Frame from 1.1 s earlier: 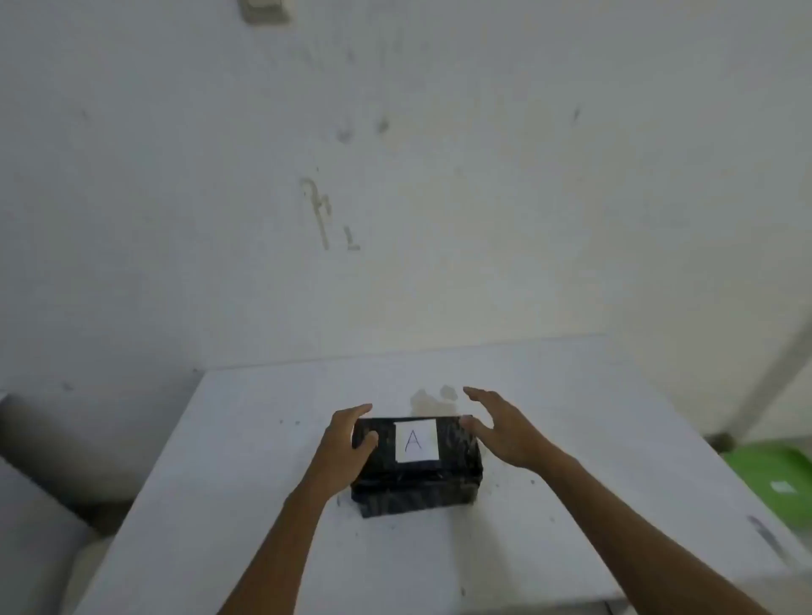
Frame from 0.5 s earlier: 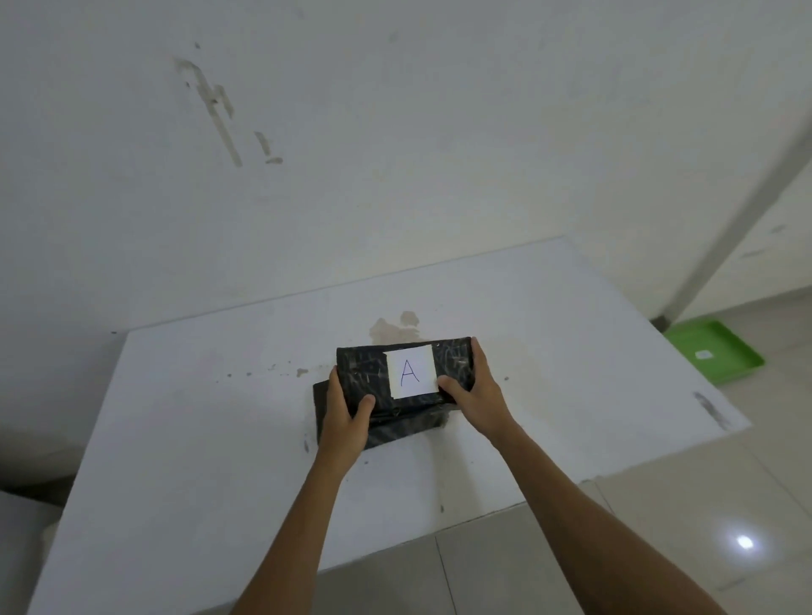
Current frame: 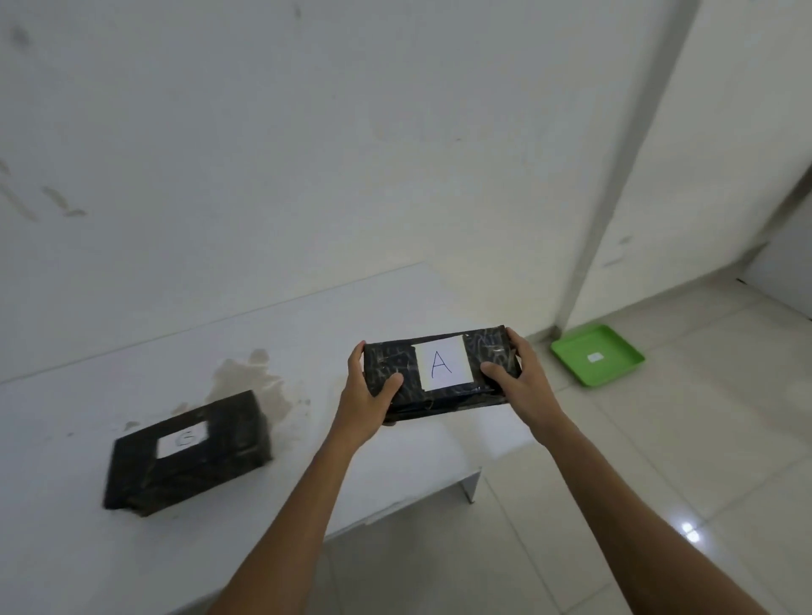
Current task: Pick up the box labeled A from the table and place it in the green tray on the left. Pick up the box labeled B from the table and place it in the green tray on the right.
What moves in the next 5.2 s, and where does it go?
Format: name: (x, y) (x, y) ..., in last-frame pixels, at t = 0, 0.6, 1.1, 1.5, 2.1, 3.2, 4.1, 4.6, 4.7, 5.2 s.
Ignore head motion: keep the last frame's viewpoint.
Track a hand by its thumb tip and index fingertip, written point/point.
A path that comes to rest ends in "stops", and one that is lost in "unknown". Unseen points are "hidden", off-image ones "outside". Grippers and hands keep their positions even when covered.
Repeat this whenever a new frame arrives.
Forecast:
black box labeled A: (441, 372) (571, 295) (558, 287) (522, 330) (490, 389) (497, 385) stops
black box labeled B: (188, 451) (188, 451) (188, 451) (188, 451) (188, 451) (188, 451) (188, 451) (188, 451) (200, 451) (217, 452)
left hand: (401, 372)/(365, 341) (546, 296)/(506, 280) (544, 289)/(514, 283) (509, 335)/(490, 331) (480, 396)/(463, 393) (519, 278)/(507, 272) (265, 468)/(243, 452) (138, 482)/(121, 463) (127, 476)/(107, 456) (127, 452)/(112, 440)
right hand: (483, 366)/(499, 334) (603, 288)/(608, 265) (582, 280)/(582, 265) (540, 325)/(539, 312) (505, 387)/(507, 373) (552, 275)/(535, 263) (345, 407)/(325, 378) (242, 423)/(247, 391) (233, 423)/(245, 387) (224, 418)/(249, 391)

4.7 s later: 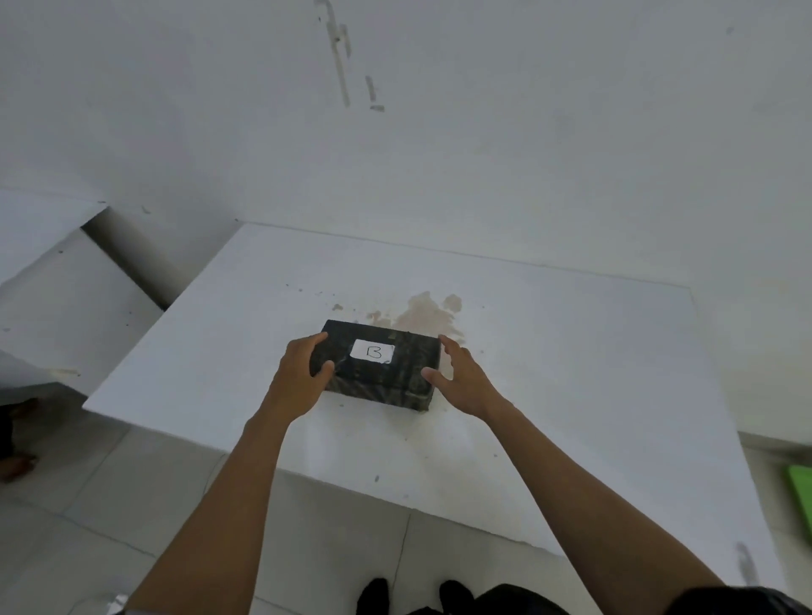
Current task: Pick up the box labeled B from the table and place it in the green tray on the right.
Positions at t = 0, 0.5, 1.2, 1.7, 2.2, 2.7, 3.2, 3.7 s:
black box labeled B: (377, 363) (389, 370) (622, 432) outside outside outside outside outside
left hand: (331, 363)/(324, 337) (335, 339)/(327, 319) (601, 391)/(590, 349) outside outside outside outside outside
right hand: (422, 369)/(442, 337) (413, 355)/(439, 339) (748, 462)/(769, 442) outside outside outside outside outside

